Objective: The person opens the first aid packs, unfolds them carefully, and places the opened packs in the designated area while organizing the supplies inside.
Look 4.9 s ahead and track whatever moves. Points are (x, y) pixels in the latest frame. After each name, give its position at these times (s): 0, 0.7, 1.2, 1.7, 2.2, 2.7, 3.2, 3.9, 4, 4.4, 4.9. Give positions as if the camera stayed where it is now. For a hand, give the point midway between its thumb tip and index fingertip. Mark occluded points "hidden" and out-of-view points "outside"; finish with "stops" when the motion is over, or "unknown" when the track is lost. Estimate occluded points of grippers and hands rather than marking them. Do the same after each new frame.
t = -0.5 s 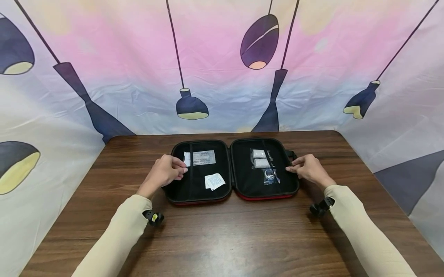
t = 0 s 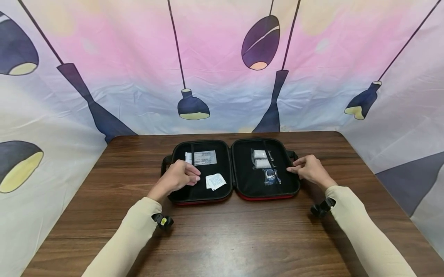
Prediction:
white square wipe packet: (217, 181) (217, 181) (219, 182) (219, 183) (218, 181) (214, 177) (203, 170) (182, 169) (181, 168) (183, 169) (190, 170)
left hand: (193, 178) (200, 181) (203, 183) (204, 185) (203, 181) (200, 173) (190, 165) (168, 163) (168, 163) (169, 164) (176, 164)

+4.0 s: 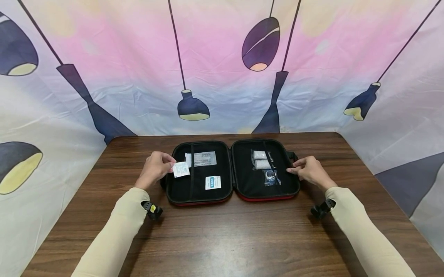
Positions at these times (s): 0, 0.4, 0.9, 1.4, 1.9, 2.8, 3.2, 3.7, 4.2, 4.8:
white square wipe packet: (181, 169) (183, 170) (190, 171) (196, 170) stops
left hand: (167, 164) (169, 164) (176, 165) (183, 166) (181, 165) (196, 183) (197, 183) (201, 182) (203, 180) (204, 178)

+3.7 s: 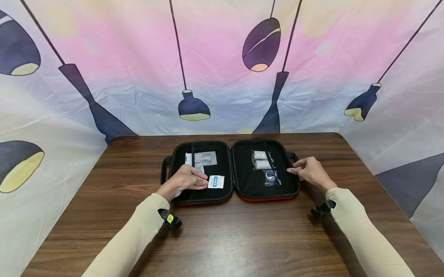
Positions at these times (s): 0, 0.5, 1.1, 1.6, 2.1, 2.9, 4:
white square packet with blue label: (216, 182) (217, 180) (217, 180) (218, 180) (219, 180) (207, 174) (181, 180)
left hand: (201, 182) (203, 180) (204, 178) (204, 177) (207, 177) (195, 170) (168, 176)

